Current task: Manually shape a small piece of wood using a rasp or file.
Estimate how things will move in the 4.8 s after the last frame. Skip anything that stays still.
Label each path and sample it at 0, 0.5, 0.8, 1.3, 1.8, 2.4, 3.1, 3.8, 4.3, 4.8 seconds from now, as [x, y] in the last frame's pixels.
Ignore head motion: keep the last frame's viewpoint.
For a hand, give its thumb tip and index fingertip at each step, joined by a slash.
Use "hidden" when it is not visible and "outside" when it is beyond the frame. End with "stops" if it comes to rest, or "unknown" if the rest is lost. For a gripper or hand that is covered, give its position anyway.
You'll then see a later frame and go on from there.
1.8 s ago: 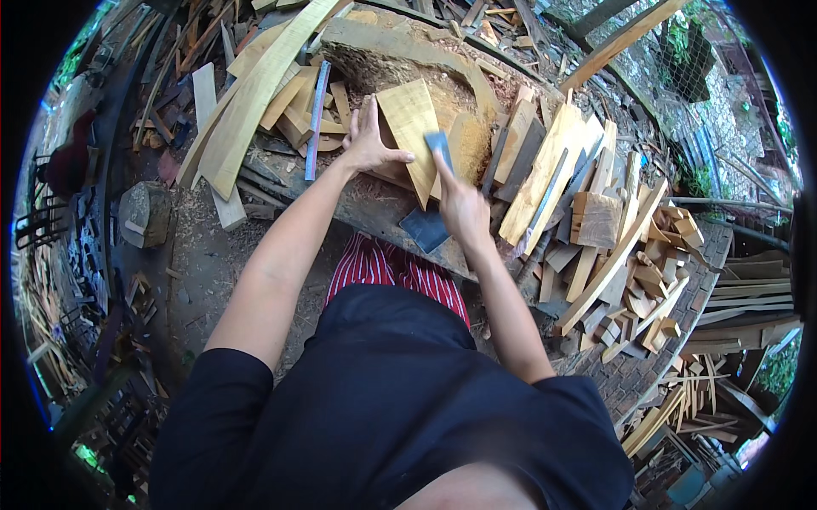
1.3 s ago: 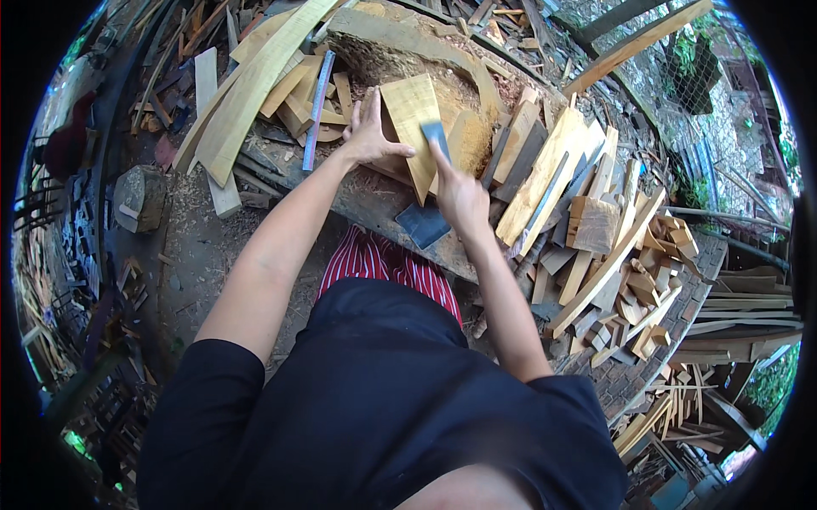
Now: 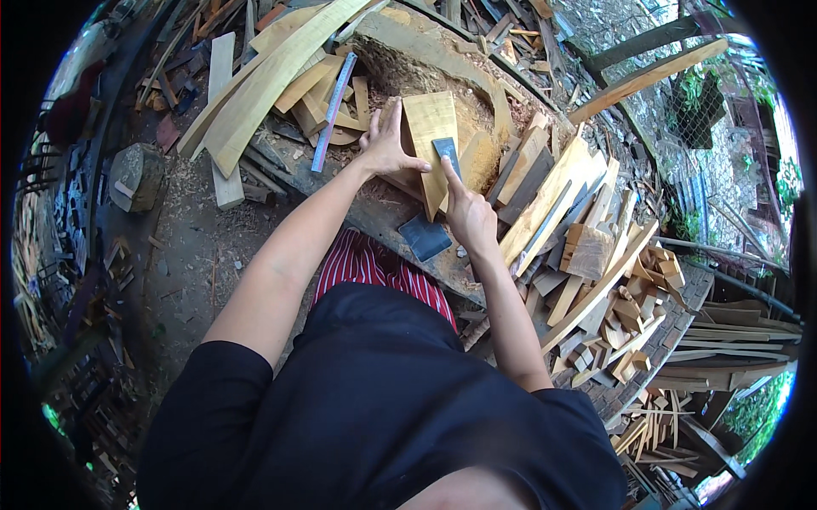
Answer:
flat dark sanding file: [447, 157] [455, 161] [460, 127] [463, 123] [457, 179] [446, 169] [465, 203] [442, 165] [444, 177] [446, 174]
left hand: [429, 174]/[394, 100] [428, 175]/[394, 102] [430, 175]/[397, 101] [426, 170]/[395, 97] [422, 164]/[435, 97] [406, 131]/[408, 93] [401, 125]/[403, 97] [398, 119]/[402, 96] [389, 112]/[402, 98] [395, 112]/[406, 101]
right hand: [450, 181]/[446, 153] [460, 187]/[456, 159] [459, 160]/[458, 133] [466, 152]/[471, 128] [461, 212]/[465, 184] [460, 209]/[446, 177] [481, 234]/[465, 205] [468, 200]/[445, 170] stops

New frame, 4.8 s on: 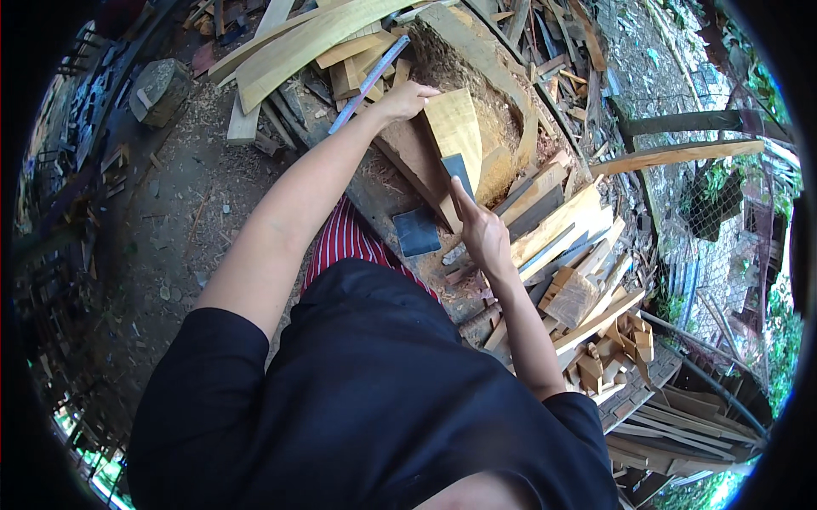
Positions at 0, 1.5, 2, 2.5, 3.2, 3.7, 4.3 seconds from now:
pale triangular wood piece: [456, 131] [442, 117] [439, 112] [444, 114] [445, 114] [439, 112] [443, 123]
flat dark sanding file: [458, 175] [457, 174] [447, 156] [454, 175] [443, 146] [442, 150] [456, 177]
left hand: [427, 102]/[441, 95] [442, 99]/[422, 59] [435, 95]/[422, 62] [434, 94]/[427, 64] [427, 90]/[431, 65] [419, 87]/[428, 65] [438, 106]/[409, 63]
right hand: [468, 209]/[456, 173] [464, 217]/[455, 182] [459, 200]/[449, 163] [459, 209]/[449, 173] [454, 189]/[443, 151] [450, 191]/[440, 156] [461, 210]/[452, 173]

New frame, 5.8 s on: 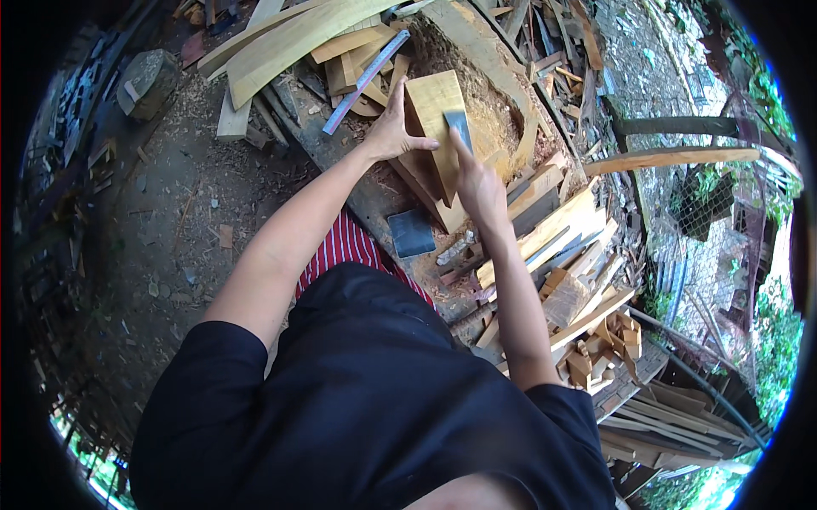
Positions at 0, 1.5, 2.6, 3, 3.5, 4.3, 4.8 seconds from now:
pale triangular wood piece: [438, 122] [434, 123] [427, 106] [418, 101] [422, 104] [420, 114] [435, 130]
flat dark sanding file: [458, 130] [447, 112] [450, 95] [444, 93] [442, 95] [444, 131] [455, 111]
left hand: [441, 151]/[400, 76] [423, 123]/[400, 92] [415, 161]/[418, 114] [410, 161]/[415, 115] [418, 152]/[416, 132] [409, 102]/[387, 81] [418, 100]/[406, 80]
right hand: [465, 169]/[460, 132] [452, 154]/[449, 111] [436, 125]/[445, 90] [431, 125]/[441, 89] [436, 129]/[442, 92] [450, 169]/[445, 133] [460, 154]/[455, 118]

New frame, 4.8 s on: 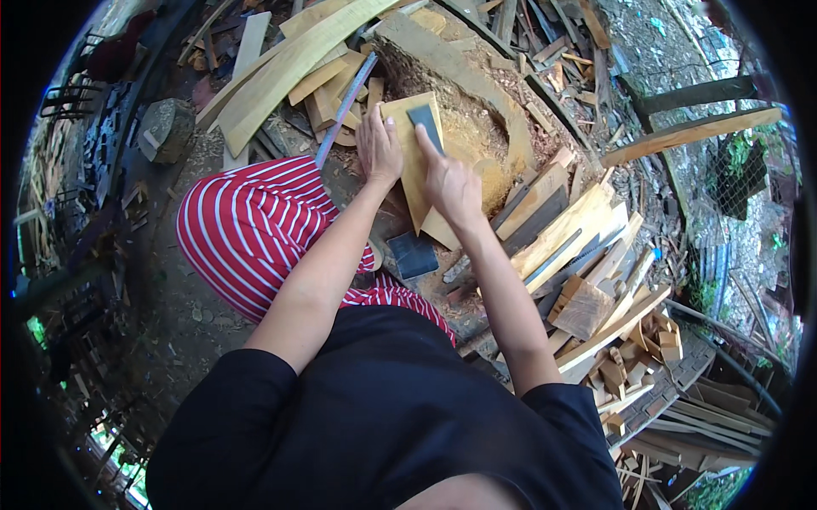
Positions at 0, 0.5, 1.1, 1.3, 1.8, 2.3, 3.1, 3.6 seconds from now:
pale triangular wood piece: [414, 148] [415, 152] [425, 146] [420, 145] [419, 167] [429, 165] [425, 147] [425, 149]
flat dark sanding file: [425, 126] [438, 143] [451, 175] [439, 119] [493, 178] [461, 162] [447, 146] [450, 148]
left hand: [390, 121]/[376, 102] [389, 118]/[381, 101] [392, 115]/[387, 103] [390, 117]/[384, 103] [411, 132]/[455, 125] [434, 188]/[396, 126] [429, 196]/[408, 106] [432, 195]/[403, 106]
right hand: [438, 171]/[425, 134] [450, 186]/[438, 148] [458, 209]/[447, 169] [445, 158]/[430, 122] [486, 212]/[496, 183] [456, 197]/[467, 165] [458, 186]/[454, 144] [463, 186]/[456, 143]

